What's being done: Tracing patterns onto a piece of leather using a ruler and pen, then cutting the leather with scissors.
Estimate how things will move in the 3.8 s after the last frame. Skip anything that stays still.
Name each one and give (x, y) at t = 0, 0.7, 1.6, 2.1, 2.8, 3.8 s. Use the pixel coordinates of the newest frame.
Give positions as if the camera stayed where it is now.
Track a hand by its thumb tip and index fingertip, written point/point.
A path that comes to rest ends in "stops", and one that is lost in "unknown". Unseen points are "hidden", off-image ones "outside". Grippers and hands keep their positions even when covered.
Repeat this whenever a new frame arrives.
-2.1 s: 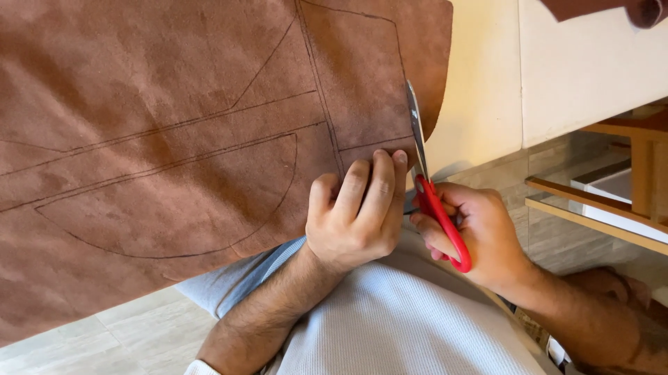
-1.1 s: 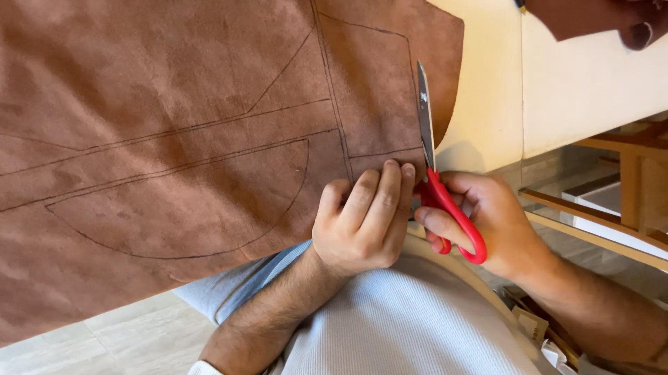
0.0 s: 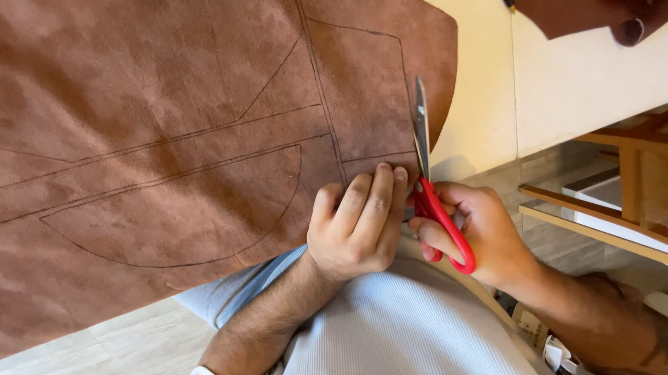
red-handled scissors: (426, 183) (425, 159) (428, 161) (423, 137) (426, 144) (424, 119)
left hand: (394, 196)/(402, 176) (398, 194)/(401, 177) (394, 200)/(402, 178) (397, 186)/(403, 180) (399, 187)/(402, 179) (396, 182)/(402, 181)
right hand: (413, 231)/(414, 228) (408, 203)/(414, 211) (419, 210)/(420, 208) (409, 182)/(417, 190) (416, 194)/(420, 195) (406, 166)/(415, 175)

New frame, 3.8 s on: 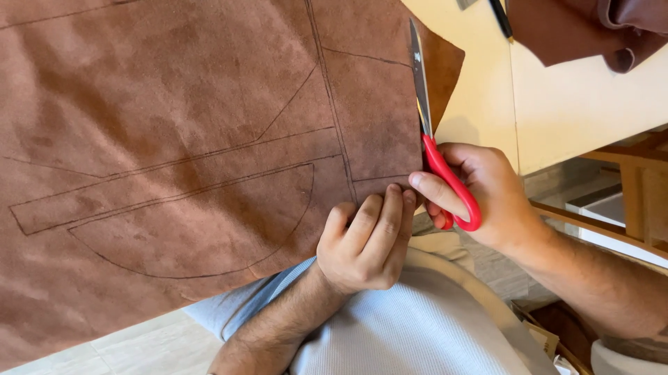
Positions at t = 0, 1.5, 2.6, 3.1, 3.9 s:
red-handled scissors: (429, 141) (428, 131) (432, 112) (448, 101) (460, 95)
large brown leather sheet with traced patterns: (215, 154) (214, 153) (166, 151) (138, 131) (186, 128)
left hand: (403, 200)/(409, 199) (403, 197)/(410, 199) (410, 207)/(412, 201) (417, 160)/(408, 174) (418, 156)/(406, 177)
right hand: (412, 184)/(420, 192) (416, 175)/(421, 180) (421, 160)/(431, 166) (454, 144)/(476, 144) (474, 141)/(508, 121)

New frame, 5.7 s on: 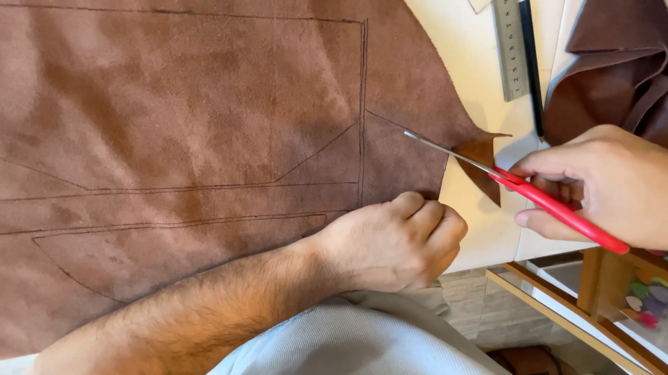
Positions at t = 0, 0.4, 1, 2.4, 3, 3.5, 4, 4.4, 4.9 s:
red-handled scissors: (505, 178) (480, 165) (497, 168) (483, 159) (466, 148) (454, 143) (446, 141) (443, 142) (430, 136)
large brown leather sheet with traced patterns: (211, 148) (212, 147) (213, 147) (204, 142) (202, 142) (194, 136) (187, 136) (177, 132) (176, 131)
left hand: (445, 234)/(425, 247) (449, 236)/(428, 247) (444, 232)/(426, 247) (459, 242)/(435, 246) (463, 248)/(441, 245) (465, 258)/(442, 261) (461, 256)/(441, 258) (463, 262)/(442, 260) (465, 258)/(441, 260)
right hand: (515, 224)/(536, 214) (492, 213)/(519, 201) (515, 199)/(541, 201) (506, 198)/(493, 176) (485, 184)/(484, 170) (476, 184)/(472, 167) (472, 178)/(481, 165) (473, 184)/(458, 167) (459, 176)/(467, 172)

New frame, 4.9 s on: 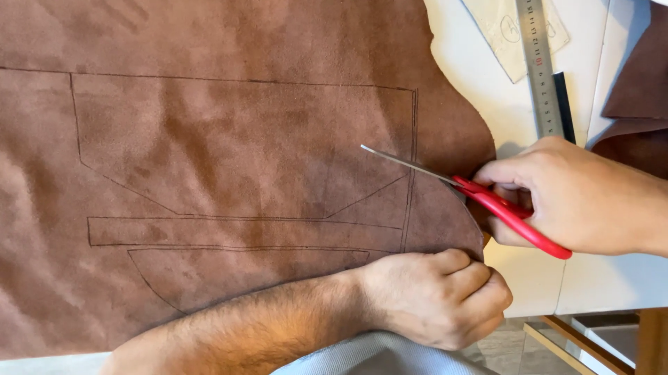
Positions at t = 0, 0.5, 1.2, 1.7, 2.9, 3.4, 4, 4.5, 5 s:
red-handled scissors: (464, 186) (466, 184) (547, 232) (577, 309) (508, 287) stops
large brown leather sheet with traced patterns: (248, 174) (249, 175) (244, 175) (257, 214) (281, 223) stops
left hand: (498, 305)/(474, 305) (497, 307)/(475, 306) (496, 308)/(475, 303) (468, 326)/(443, 317) (457, 312)/(452, 326) (458, 314)/(453, 324) (458, 314)/(454, 325) (457, 315)/(454, 326) (459, 317)/(457, 321)
right hand: (492, 225)/(500, 222) (503, 216)/(522, 217) (562, 282)/(571, 265) (606, 359)/(559, 322) (531, 329)/(568, 310) (541, 331)/(566, 317) (542, 332)/(570, 318) (540, 331)/(575, 314) (543, 330)/(577, 316)

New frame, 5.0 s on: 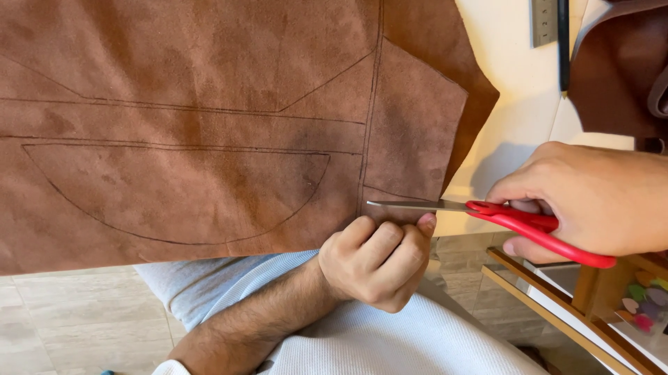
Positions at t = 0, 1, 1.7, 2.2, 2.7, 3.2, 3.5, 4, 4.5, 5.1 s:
red-handled scissors: (480, 208) (509, 212) (476, 204) (496, 206) (462, 201) (472, 202) (474, 202) (455, 199) (465, 202) (444, 195)
left hand: (424, 223)/(422, 228) (428, 214)/(419, 238) (430, 222)/(422, 232) (433, 216)/(420, 235) (429, 229)/(423, 233) (430, 226)/(422, 238) (426, 237)/(426, 233) (428, 236)/(417, 246) (430, 238)/(418, 249) (429, 250)/(425, 249)
right hand: (506, 247)/(542, 230) (540, 232)/(531, 233) (499, 240)/(528, 223) (526, 227)/(514, 225) (486, 239)/(522, 219) (504, 229)/(504, 223) (497, 240)/(497, 221) (486, 230)/(512, 220) (488, 232)/(495, 231) (472, 220)/(499, 213)

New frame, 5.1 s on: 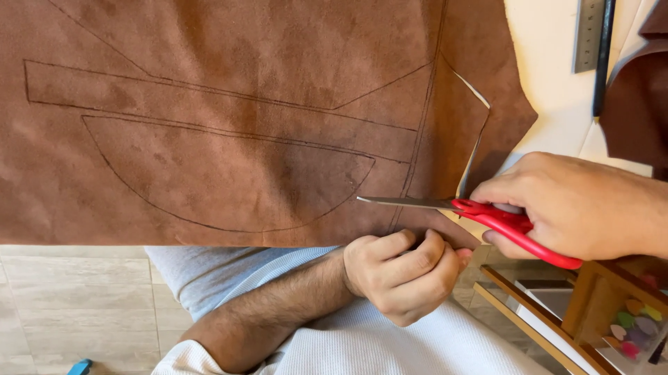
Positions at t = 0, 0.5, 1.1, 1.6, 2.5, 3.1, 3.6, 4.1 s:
red-handled scissors: (467, 207) (473, 207) (456, 205) (461, 208) (401, 259) (397, 239) (422, 246) (451, 216)
large brown leather sheet with traced patterns: (261, 107) (263, 106) (260, 107) (260, 107) (229, 67) (221, 79) (216, 84) (219, 103)
left hand: (464, 256)/(457, 256) (469, 252)/(451, 262) (471, 253)/(452, 264) (460, 254)/(459, 267) (388, 216)/(355, 206) (392, 216)/(390, 217) (398, 226)/(385, 226) (395, 239)/(395, 242)
right hand: (491, 234)/(519, 229) (513, 231)/(520, 231) (492, 231)/(507, 226) (497, 236)/(515, 232) (389, 294)/(383, 281) (372, 271)/(374, 265) (402, 294)/(404, 267) (466, 262)/(480, 252)

